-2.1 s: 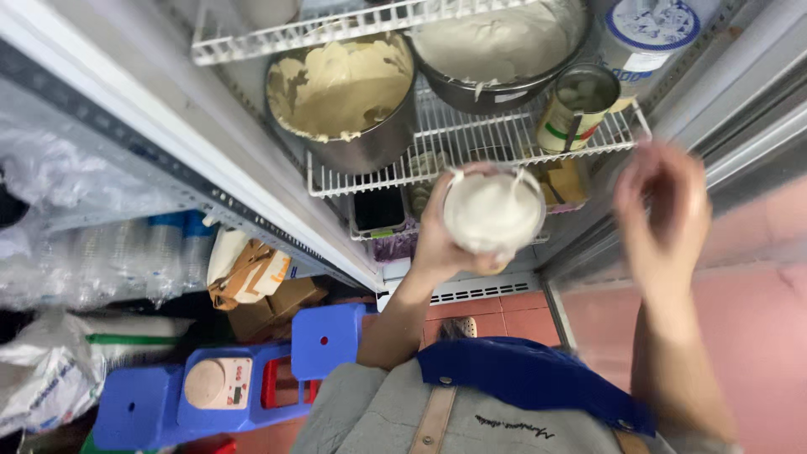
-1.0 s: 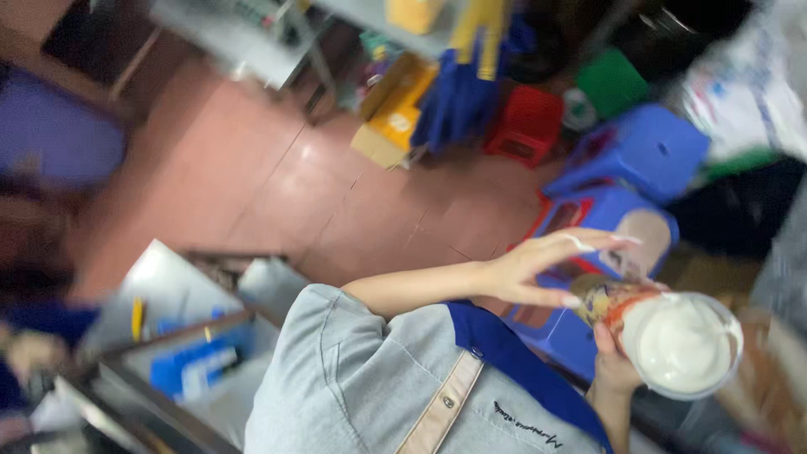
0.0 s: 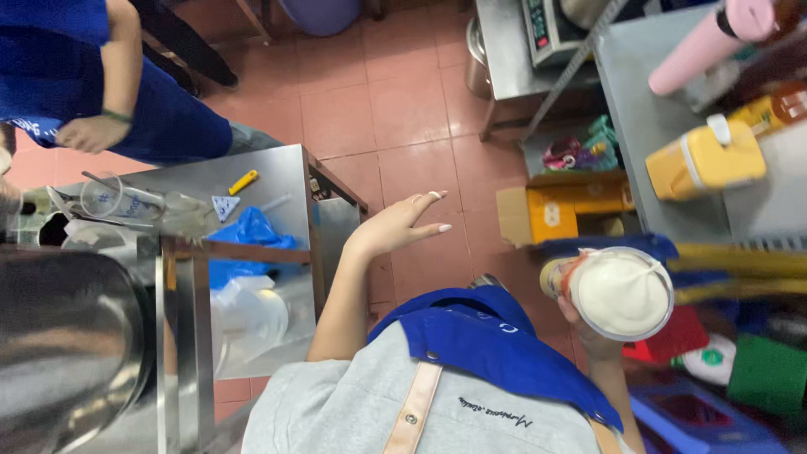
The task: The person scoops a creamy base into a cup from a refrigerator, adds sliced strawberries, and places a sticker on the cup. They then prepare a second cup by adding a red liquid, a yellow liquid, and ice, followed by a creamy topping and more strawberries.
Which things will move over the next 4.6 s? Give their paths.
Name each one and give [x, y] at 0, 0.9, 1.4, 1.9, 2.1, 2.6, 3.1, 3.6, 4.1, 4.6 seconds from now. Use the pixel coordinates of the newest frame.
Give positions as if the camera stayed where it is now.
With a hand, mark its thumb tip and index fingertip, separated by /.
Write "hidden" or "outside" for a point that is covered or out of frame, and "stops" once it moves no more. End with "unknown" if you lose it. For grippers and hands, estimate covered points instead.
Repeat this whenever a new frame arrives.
plastic cup of cream-topped drink: [613, 293] outside outside outside outside outside outside outside outside outside
left hand: [446, 230]/[441, 192] outside outside outside outside outside outside outside outside outside
right hand: [561, 295]/[608, 254] outside outside outside outside outside outside outside outside outside

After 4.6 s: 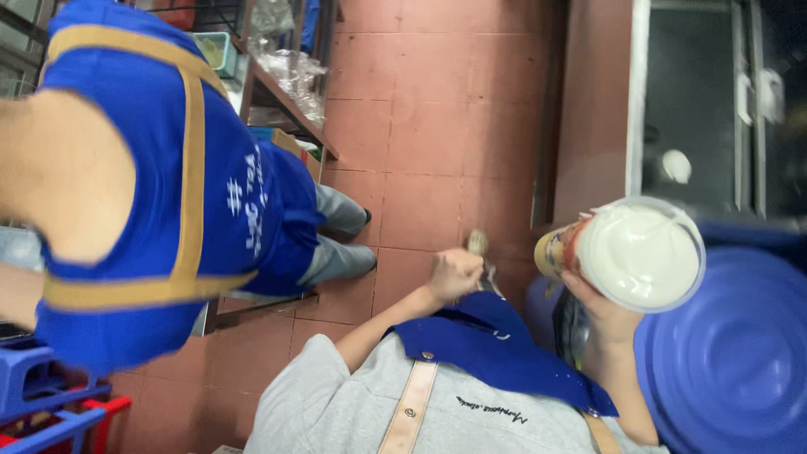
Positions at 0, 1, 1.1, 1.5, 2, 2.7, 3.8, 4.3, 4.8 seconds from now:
plastic cup of cream-topped drink: [633, 253] outside outside outside outside outside outside outside outside
left hand: [480, 266]/[475, 269] outside outside outside outside outside outside outside outside
right hand: [561, 276]/[609, 228] outside outside outside outside outside outside outside outside

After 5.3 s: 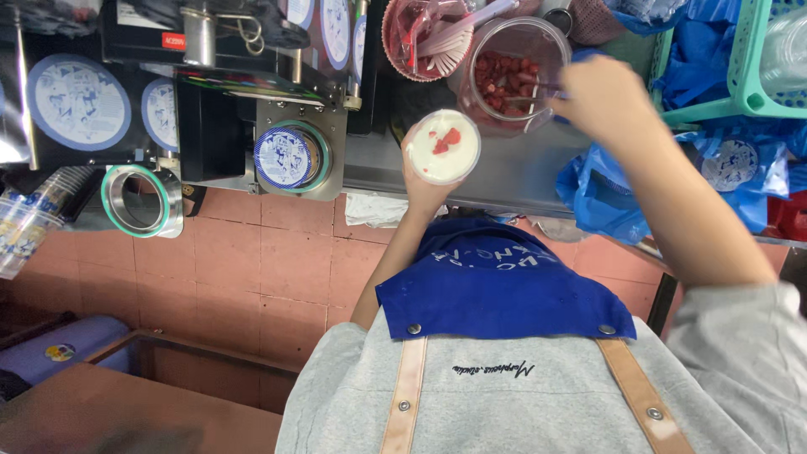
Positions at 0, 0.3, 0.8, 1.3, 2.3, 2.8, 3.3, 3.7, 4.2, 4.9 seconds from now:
plastic cup of cream-topped drink: [444, 148] [450, 155] [431, 157] [435, 159] [493, 130] [481, 133] [475, 131] [492, 141] [473, 156] [448, 163]
metal tongs: [540, 92] [537, 99] [532, 108] [529, 115] [576, 123] [573, 151] [547, 157] [556, 161] [590, 82] [518, 97]
small bunch of strawberry slices: [445, 140] [451, 148] [432, 148] [437, 152] [496, 108] [466, 121] [457, 118] [472, 127] [457, 146] [434, 157]
larger bunch of strawberry slices: hidden hidden hidden hidden [497, 135] [482, 138] [475, 137] [491, 150] [474, 166] [451, 172]
left hand: [470, 169]/[424, 123] [475, 170]/[428, 132] [457, 170]/[410, 134] [462, 173]/[415, 138] [508, 167]/[470, 101] [500, 170]/[456, 105] [499, 169]/[449, 101] [522, 179]/[472, 110] [499, 185]/[449, 128] [477, 182]/[427, 142]
right hand: [549, 98]/[565, 85] [497, 85]/[498, 73] [502, 91]/[503, 83] [512, 107]/[514, 96] [595, 144]/[612, 96] [604, 176]/[618, 136] [570, 188]/[570, 172] [573, 202]/[567, 182] [595, 110]/[627, 95] [536, 94]/[543, 76]

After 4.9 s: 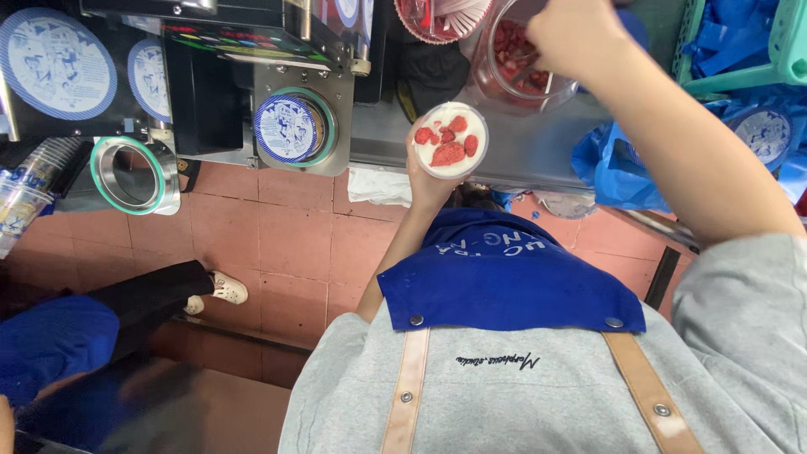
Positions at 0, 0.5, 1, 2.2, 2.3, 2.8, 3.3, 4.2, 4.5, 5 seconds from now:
plastic cup of cream-topped drink: [449, 141] [461, 128] [454, 108] [467, 154] [472, 154] [476, 149] [482, 141] [486, 146] [486, 145] [487, 164]
metal tongs: [526, 69] [576, 26] [541, 150] [540, 82] [540, 82] [540, 82] [540, 82] [540, 82] [540, 82] hidden
clear plastic cup lid: hidden hidden hidden hidden hidden hidden hidden [486, 143] [486, 143] [489, 162]
small bunch of strawberry slices: [435, 134] [446, 120] [437, 92] hidden hidden hidden hidden hidden hidden hidden
larger bunch of strawberry slices: [453, 150] [463, 138] [457, 119] [468, 161] [472, 160] [477, 154] [485, 144] [490, 152] [489, 154] [487, 172]
left hand: [479, 161]/[427, 118] [486, 152]/[435, 102] [487, 141]/[430, 76] [488, 162]/[456, 125] [490, 161]/[458, 126] [494, 168]/[439, 135] [503, 155]/[440, 122] [488, 169]/[475, 105] [504, 171]/[474, 112] [430, 91]/[425, 70]
right hand: [545, 67]/[554, 46] [602, 60]/[629, 37] [528, 170]/[541, 149] [741, 215]/[742, 207] [797, 229]/[798, 221] unknown

